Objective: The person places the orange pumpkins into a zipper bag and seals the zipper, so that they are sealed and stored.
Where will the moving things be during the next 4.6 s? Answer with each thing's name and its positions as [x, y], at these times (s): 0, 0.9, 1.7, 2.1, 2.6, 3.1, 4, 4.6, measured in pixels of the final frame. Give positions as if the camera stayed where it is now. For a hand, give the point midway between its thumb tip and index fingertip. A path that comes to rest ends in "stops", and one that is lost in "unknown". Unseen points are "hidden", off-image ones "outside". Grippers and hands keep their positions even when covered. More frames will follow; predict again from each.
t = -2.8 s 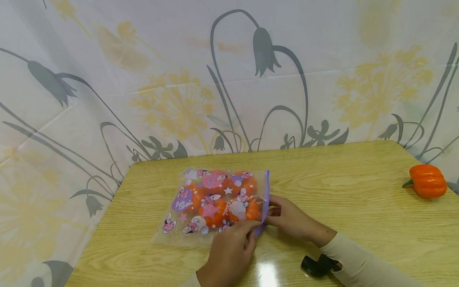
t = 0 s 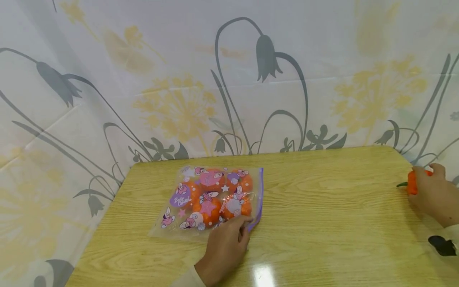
orange toy pumpkin with green stem: hidden [307, 188] [273, 190] [268, 191] [266, 192] [263, 191] [261, 189] [256, 191]

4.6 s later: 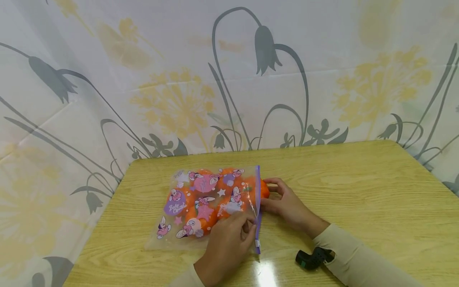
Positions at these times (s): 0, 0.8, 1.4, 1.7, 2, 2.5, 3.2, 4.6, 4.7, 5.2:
orange toy pumpkin with green stem: [253, 190] [247, 191] [244, 192] [244, 192] [243, 192] [243, 191] [242, 191] stops
left hand: [258, 225] [257, 223] [258, 223] [258, 222] [258, 222] [258, 222] [259, 223] [259, 227] [259, 230] [257, 243]
right hand: [263, 190] [262, 190] [261, 194] [258, 195] [257, 196] [259, 197] [258, 197] [258, 196] [261, 194] [269, 199]

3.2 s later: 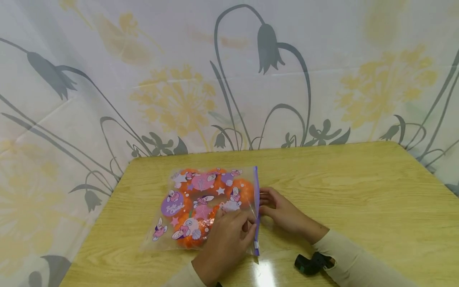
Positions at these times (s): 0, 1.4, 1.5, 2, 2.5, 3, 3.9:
left hand: [258, 225] [258, 228] [258, 231] [256, 244] [252, 233] [253, 230] [254, 229]
right hand: [258, 198] [257, 197] [261, 195] [269, 200] [266, 223] [259, 232] [255, 227]

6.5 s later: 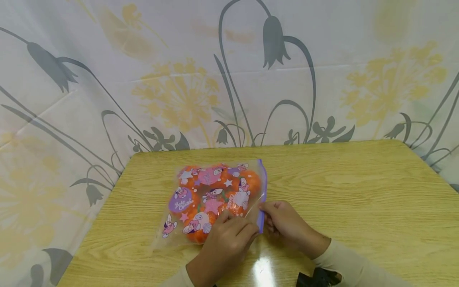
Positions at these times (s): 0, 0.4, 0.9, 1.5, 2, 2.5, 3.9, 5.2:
right hand: [266, 211] [269, 206] [270, 201] [264, 208] [267, 206] [271, 199] [271, 189] [265, 193]

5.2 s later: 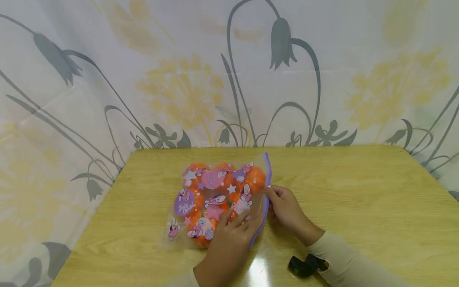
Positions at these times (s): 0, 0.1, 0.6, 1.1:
right hand: [267, 194] [268, 193] [269, 184] [268, 178]

